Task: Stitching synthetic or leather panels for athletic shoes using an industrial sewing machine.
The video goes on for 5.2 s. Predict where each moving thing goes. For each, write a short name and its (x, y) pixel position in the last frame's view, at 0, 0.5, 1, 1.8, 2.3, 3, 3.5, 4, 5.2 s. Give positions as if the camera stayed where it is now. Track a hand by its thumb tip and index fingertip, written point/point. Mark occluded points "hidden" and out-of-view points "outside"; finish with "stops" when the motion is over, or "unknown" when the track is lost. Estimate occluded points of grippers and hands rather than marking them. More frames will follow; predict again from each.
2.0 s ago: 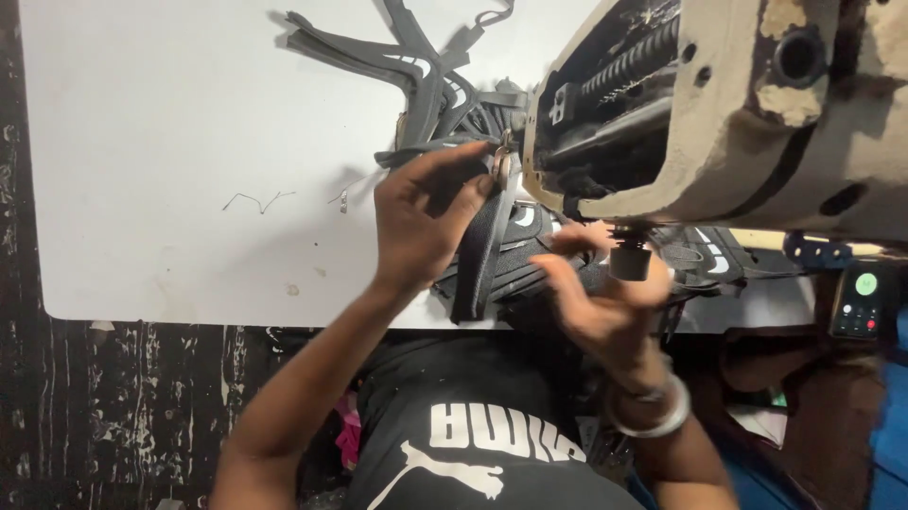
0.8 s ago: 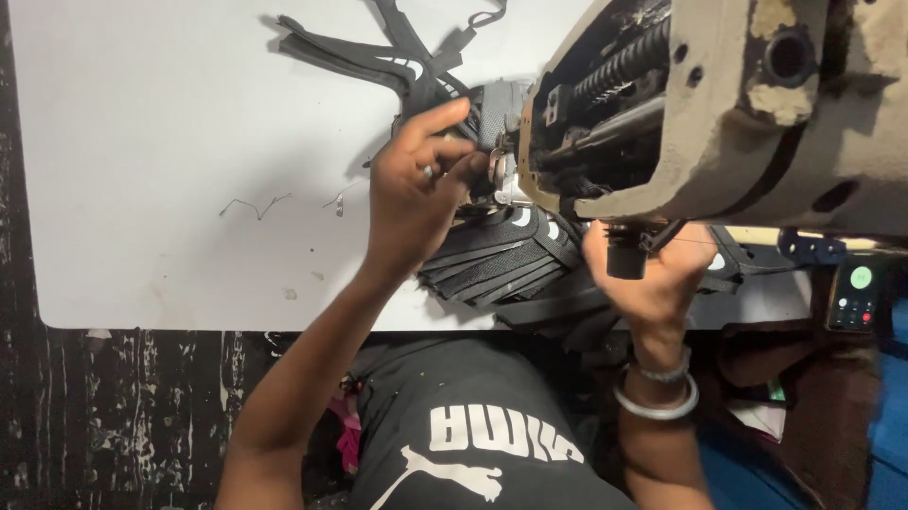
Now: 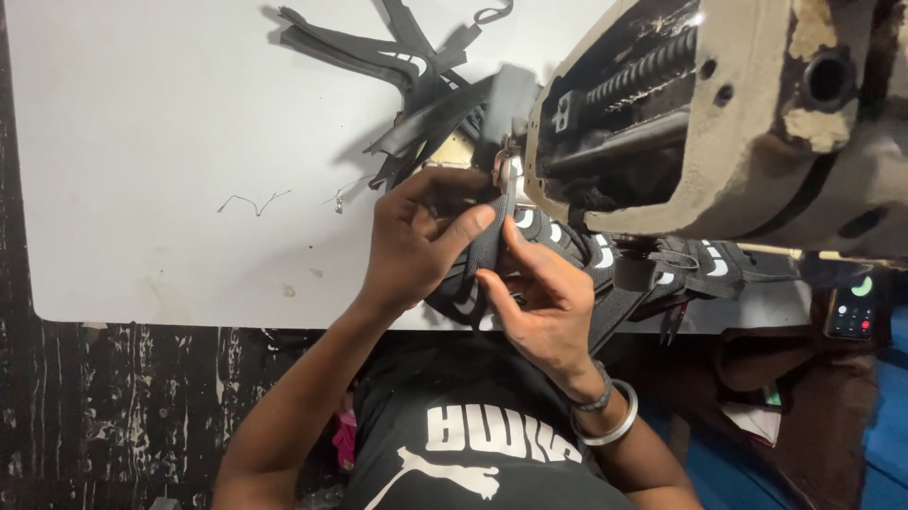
black V-shaped strap panel with white logo: (475, 286) (487, 242) (498, 159) (489, 158) (493, 169) (494, 159) (488, 105) (484, 77) (515, 28)
black V-shaped strap panel with white logo: hidden hidden hidden hidden hidden hidden hidden (581, 249) (476, 272)
left hand: (484, 213)/(482, 185) (475, 239)/(472, 233) (493, 162)/(485, 153) (485, 189)/(483, 165) (481, 170)/(500, 146) (487, 195)/(478, 154) (477, 261)/(473, 211) (489, 176)/(482, 123) (480, 233)/(478, 218)
right hand: (482, 277)/(505, 217) (490, 265)/(506, 216) (535, 233)/(520, 193) (592, 243)/(591, 226) (834, 287)/outside (488, 276)/(518, 210) (496, 281)/(509, 248) (576, 233)/(572, 220) (476, 291)/(503, 231)

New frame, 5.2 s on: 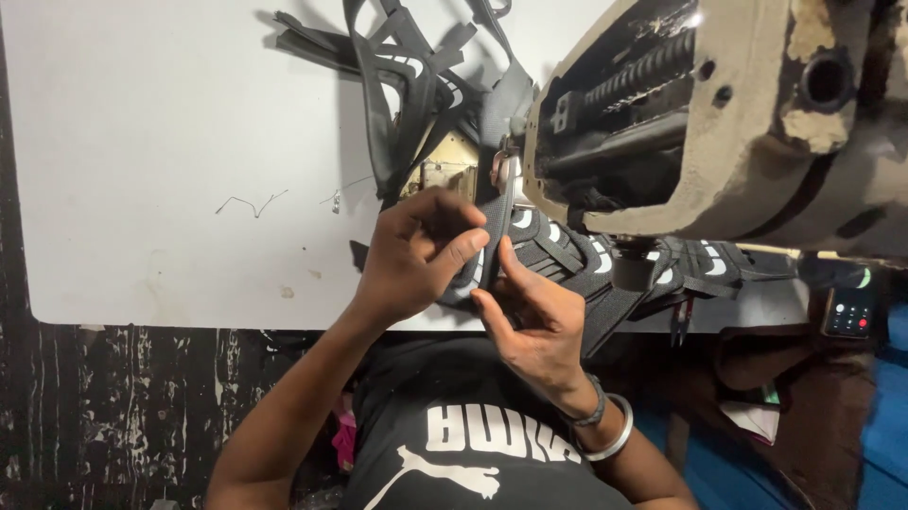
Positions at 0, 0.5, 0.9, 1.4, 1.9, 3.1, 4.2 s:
black V-shaped strap panel with white logo: (475, 276) (491, 220) (494, 172) (495, 189) (504, 201) (486, 239) (491, 231)
left hand: (479, 237)/(476, 222) (478, 209)/(473, 202) (482, 169)/(486, 161) (486, 190)/(478, 177) (491, 222)/(500, 167) (474, 253)/(487, 208) (483, 254)/(484, 247)
right hand: (475, 296)/(502, 235) (510, 247)/(507, 213) (521, 231)/(523, 191) (554, 259)/(578, 233) (522, 236)/(556, 217) (502, 267)/(513, 276) (504, 258)/(501, 260)

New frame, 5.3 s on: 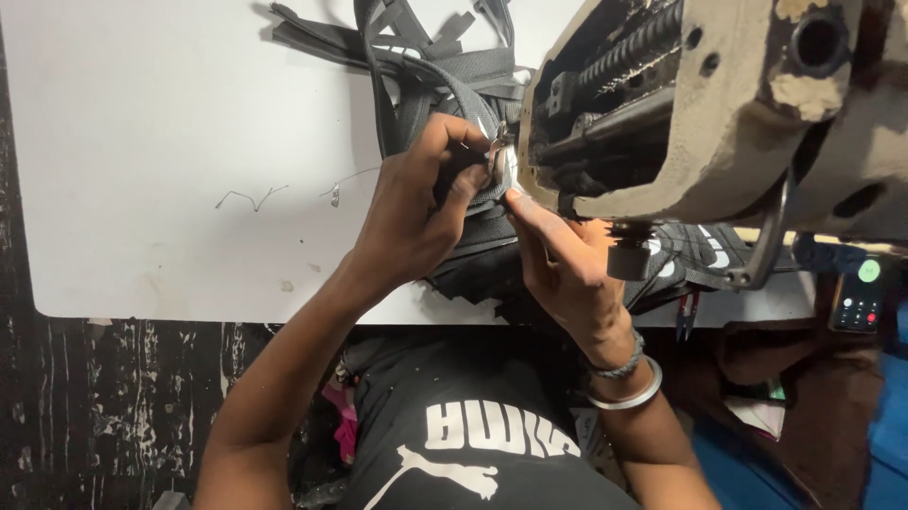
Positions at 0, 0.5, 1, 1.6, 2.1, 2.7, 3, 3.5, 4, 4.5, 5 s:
black V-shaped strap panel with white logo: (490, 170) (490, 165) (525, 164) (560, 164) (532, 167) (514, 161) (519, 160) (515, 156) (504, 157) (508, 159) (514, 155)
left hand: (478, 166)/(478, 143) (478, 156)/(482, 147) (471, 174)/(473, 149) (487, 169)/(486, 158) (489, 168)/(497, 154) (487, 186)/(493, 164) (493, 196)/(491, 169) (495, 196)/(486, 167) (477, 170)/(487, 145) (483, 174)/(498, 146) (499, 187)/(501, 149)
right hand: (515, 214)/(511, 190) (529, 214)/(512, 180) (525, 255)/(518, 246) (543, 245)/(530, 225) (572, 218)/(532, 175) (575, 220)/(546, 191) (578, 222)/(543, 188) (579, 220)/(578, 217) (809, 283)/(870, 271) (820, 282)/outside (637, 247)/(659, 234)

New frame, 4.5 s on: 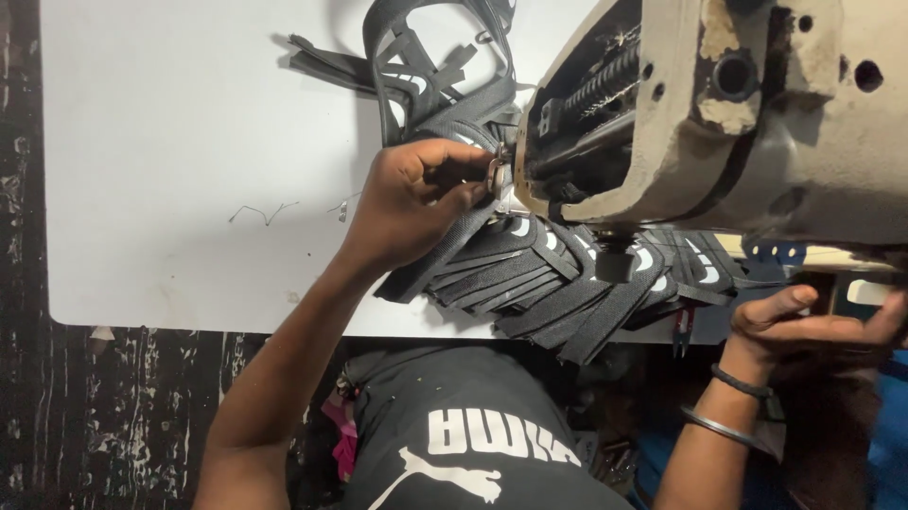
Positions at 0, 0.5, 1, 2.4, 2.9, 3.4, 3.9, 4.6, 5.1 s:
black V-shaped strap panel with white logo: (491, 173) (498, 170) (478, 148) (504, 72) stops
black V-shaped strap panel with white logo: hidden hidden hidden (565, 248) (570, 248) (513, 304) (484, 292) (486, 238) (499, 165)
left hand: (476, 189)/(490, 162) (491, 202)/(493, 165) (476, 283)/(470, 229) (566, 308)/(550, 294) (552, 321)/(554, 311) (507, 302)/(502, 262) (479, 212)/(476, 187) (472, 233)/(471, 223) (488, 160)/(483, 152)
right hand: (805, 297)/(893, 301) (623, 260)/(644, 248) (524, 243)/(509, 209) (565, 237)/(591, 231) (576, 234)/(600, 235) (518, 304)/(545, 258) (487, 274)/(504, 215) (490, 255)/(502, 208) (522, 224)/(518, 190)

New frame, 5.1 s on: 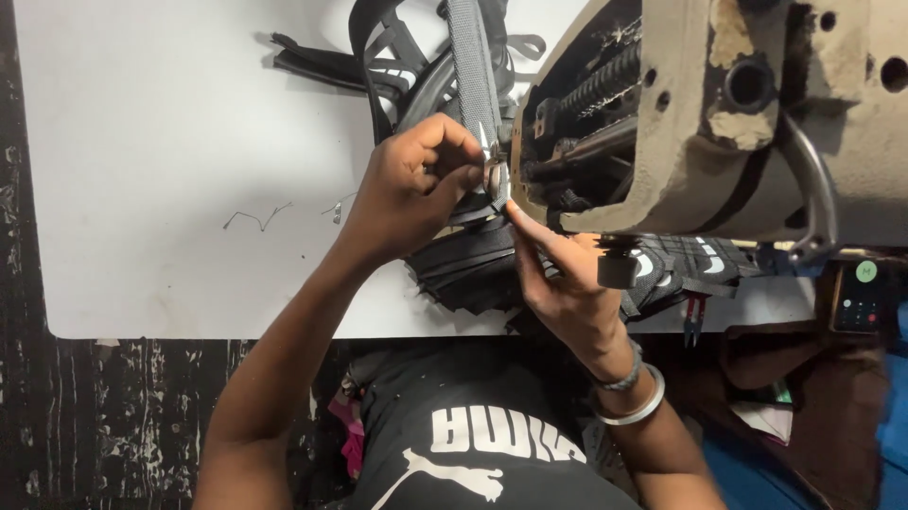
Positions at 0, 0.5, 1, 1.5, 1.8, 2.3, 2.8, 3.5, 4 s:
black V-shaped strap panel with white logo: (490, 177) (482, 174) (474, 159) (488, 175) (481, 176) (473, 154) (465, 115) (431, 116) (431, 116)
black V-shaped strap panel with white logo: hidden hidden hidden hidden hidden hidden (564, 245) (484, 312) (471, 297)
left hand: (479, 170)/(472, 163) (474, 194)/(478, 179) (465, 183)/(461, 159) (473, 183)/(482, 161) (471, 198)/(482, 175) (470, 232)/(459, 188) (471, 240)/(466, 190) (473, 242)/(460, 222) (470, 230)/(466, 203)
right hand: (516, 234)/(510, 201) (565, 248)/(523, 196) (654, 246)/(672, 224) (823, 285)/outside (838, 288)/(863, 296) (479, 290)/(493, 245) (540, 241)/(557, 222) (490, 300)/(505, 246) (477, 290)/(495, 236)

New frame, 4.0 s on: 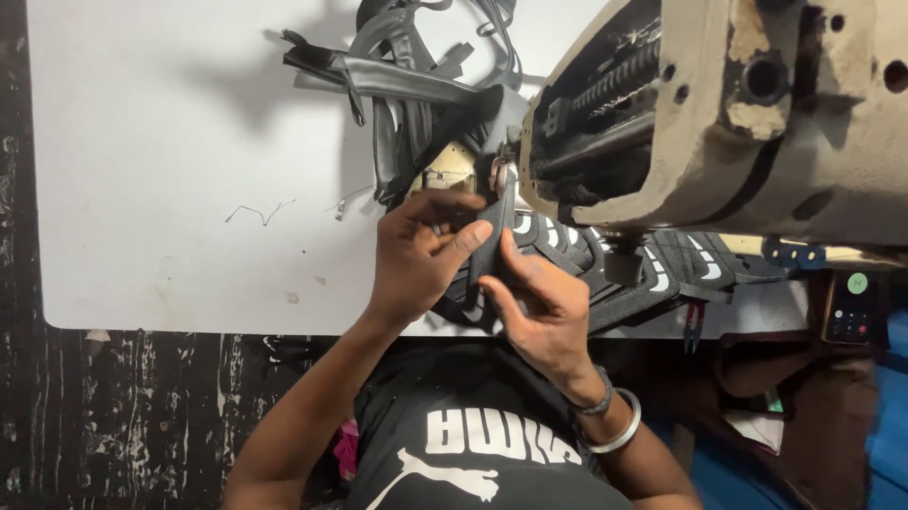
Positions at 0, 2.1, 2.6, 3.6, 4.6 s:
black V-shaped strap panel with white logo: (477, 290) (501, 190) (461, 261) (484, 260) (474, 249)
short black webbing strip: hidden hidden (786, 332) (491, 291) (478, 271)
left hand: (477, 224)/(474, 198) (509, 220)/(507, 181) (460, 296)/(460, 250) (475, 279)/(460, 265) (463, 270)/(453, 262)

